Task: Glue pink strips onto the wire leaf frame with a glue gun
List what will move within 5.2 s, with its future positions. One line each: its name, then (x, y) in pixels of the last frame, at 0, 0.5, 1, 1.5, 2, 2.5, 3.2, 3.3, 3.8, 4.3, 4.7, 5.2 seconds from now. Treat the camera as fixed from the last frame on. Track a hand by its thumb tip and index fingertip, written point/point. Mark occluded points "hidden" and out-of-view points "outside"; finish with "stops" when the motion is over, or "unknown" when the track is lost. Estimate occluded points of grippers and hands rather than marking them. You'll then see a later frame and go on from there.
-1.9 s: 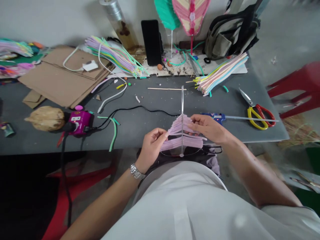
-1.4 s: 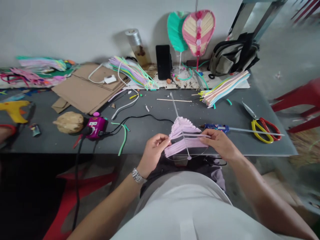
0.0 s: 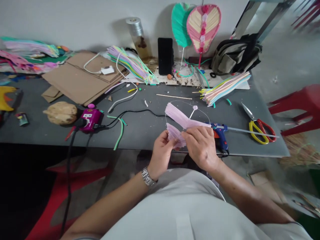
wire leaf frame with pink strips: (186, 127) (182, 129) (180, 129) (180, 130) (180, 131) (178, 130) stops
left hand: (181, 137)/(178, 137) (177, 133)/(176, 137) (176, 133)/(174, 139) (175, 135)/(174, 140) (176, 135)/(174, 143) (172, 137)/(172, 142) (174, 137)/(173, 141) (173, 137)/(173, 141) (173, 138)/(172, 144) stops
right hand: (185, 138)/(181, 137) (183, 140)/(177, 141) (182, 141)/(180, 143) (185, 138)/(180, 143) (183, 140)/(179, 144) (184, 139)/(180, 143) (180, 139)/(179, 145) (179, 139)/(178, 144) (175, 140)/(178, 147) (177, 141)/(175, 144) stops

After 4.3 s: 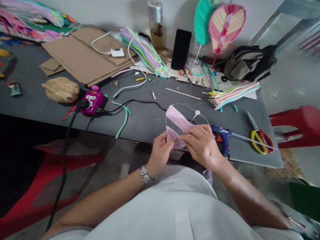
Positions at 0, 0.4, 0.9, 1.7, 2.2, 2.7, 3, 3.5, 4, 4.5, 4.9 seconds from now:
wire leaf frame with pink strips: (182, 128) (183, 129) (184, 128) (181, 129) (190, 131) (190, 131) (190, 131) (191, 132) (192, 133) (190, 129) (190, 128)
left hand: (179, 136)/(177, 141) (181, 138)/(178, 141) (181, 135)/(177, 141) (176, 132)/(172, 137) (184, 137)/(180, 141) (186, 138)/(182, 141) (185, 138)/(181, 142) (184, 140)/(180, 143) (185, 140)/(181, 144) (185, 136)/(181, 140) (182, 133)/(182, 136)
right hand: (185, 139)/(182, 142) (184, 139)/(182, 144) (187, 140)/(182, 142) (200, 144)/(197, 141) (190, 136)/(189, 136) (190, 136)/(190, 140) (188, 139)/(188, 142) (188, 139)/(189, 142) (185, 141)/(188, 145) (188, 140)/(187, 142) (188, 138)/(186, 139)

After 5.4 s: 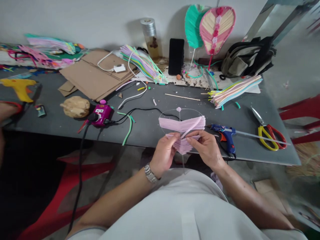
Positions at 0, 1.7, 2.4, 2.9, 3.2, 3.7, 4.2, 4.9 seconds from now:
wire leaf frame with pink strips: (182, 131) (166, 145) (168, 140) (169, 140) (169, 139) (169, 140) (168, 141) (172, 141)
left hand: (181, 134)/(180, 137) (167, 146)/(170, 142) (150, 155)/(146, 152) (171, 158)/(173, 156) (172, 158)/(172, 157) (177, 158)/(179, 158) (163, 171)/(162, 176) (172, 137)/(175, 137)
right hand: (187, 138)/(187, 139) (187, 148)/(181, 144) (186, 143)/(183, 141) (186, 145)/(181, 141) (187, 145)/(180, 140) (183, 144)/(178, 139) (184, 146)/(176, 142) (194, 143)/(188, 138)

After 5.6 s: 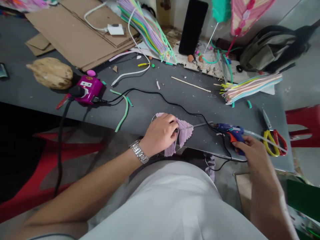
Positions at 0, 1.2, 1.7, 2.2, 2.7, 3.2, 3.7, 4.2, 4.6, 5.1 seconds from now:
blue hot glue gun: (234, 133) hidden (207, 147) (199, 149) (213, 147) (209, 136) (210, 137) (200, 149) (196, 149) (195, 150)
left hand: (174, 130)/(177, 130) (174, 129)/(176, 132) (171, 131)/(177, 130) (172, 130)/(178, 130) (164, 132)/(167, 132) (162, 149)/(163, 143) (176, 151)/(177, 144) stops

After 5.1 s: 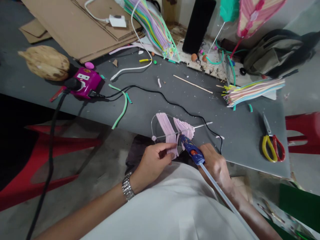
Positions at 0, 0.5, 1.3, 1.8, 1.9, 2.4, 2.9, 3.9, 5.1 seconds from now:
blue hot glue gun: (194, 152) (192, 153) (193, 154) (192, 154) (192, 153) (192, 153) (193, 154) (251, 138) (245, 139)
right hand: (199, 153)/(197, 158) (198, 153)/(198, 160) (197, 153)/(199, 160) (196, 153)/(199, 161) (195, 152)/(199, 160) (197, 153)/(199, 161) (195, 154)/(200, 161) (239, 143)/(244, 145) (184, 147)/(177, 143)

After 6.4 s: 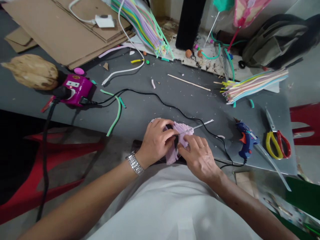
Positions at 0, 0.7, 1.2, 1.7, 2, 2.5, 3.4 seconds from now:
right hand: (184, 149)/(180, 148) (182, 151)/(178, 148) (188, 145)/(180, 143) (183, 149)/(179, 146) (188, 145)/(181, 145) (188, 141)/(179, 135) (184, 151)/(179, 149)

